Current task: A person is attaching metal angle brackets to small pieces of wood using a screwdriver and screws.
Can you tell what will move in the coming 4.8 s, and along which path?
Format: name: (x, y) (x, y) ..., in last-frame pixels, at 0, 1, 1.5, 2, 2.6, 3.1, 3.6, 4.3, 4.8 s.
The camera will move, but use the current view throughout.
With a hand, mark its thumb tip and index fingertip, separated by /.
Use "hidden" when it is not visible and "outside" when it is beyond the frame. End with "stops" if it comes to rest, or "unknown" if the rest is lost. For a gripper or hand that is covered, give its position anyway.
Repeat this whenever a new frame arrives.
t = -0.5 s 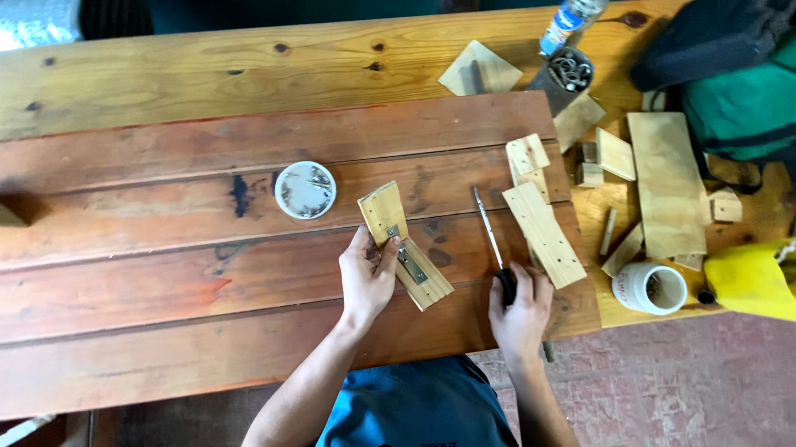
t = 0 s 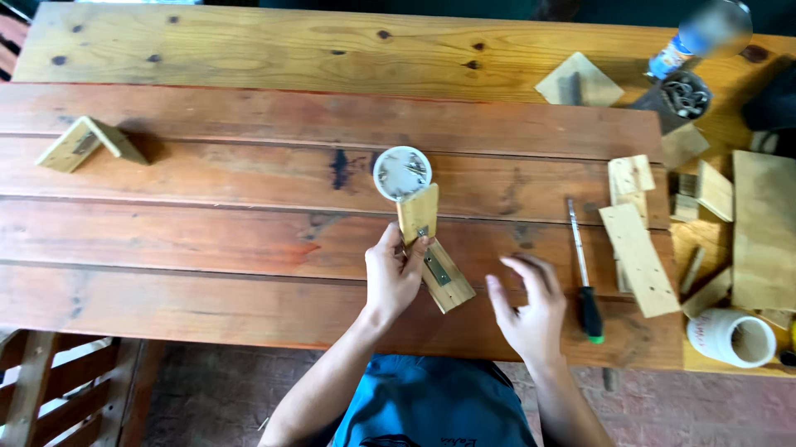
two wood pieces joined by a metal bracket: (430, 247) (378, 247) (368, 258) (349, 272) (255, 300) (139, 286) (108, 219) (96, 174) (89, 180)
left hand: (422, 240)/(418, 228) (393, 253)/(403, 237) (384, 287)/(348, 243) (345, 292)/(334, 279) (257, 329)/(236, 312) (134, 310)/(123, 301) (99, 251)/(84, 230) (76, 200)/(72, 181) (70, 196)/(61, 181)
right hand: (492, 273)/(502, 257) (416, 261)/(421, 253) (398, 266)/(395, 255) (378, 281)/(374, 271) (288, 301)/(279, 292) (176, 300)/(165, 285) (145, 235)/(138, 220) (128, 198)/(127, 186) (111, 205)/(119, 194)

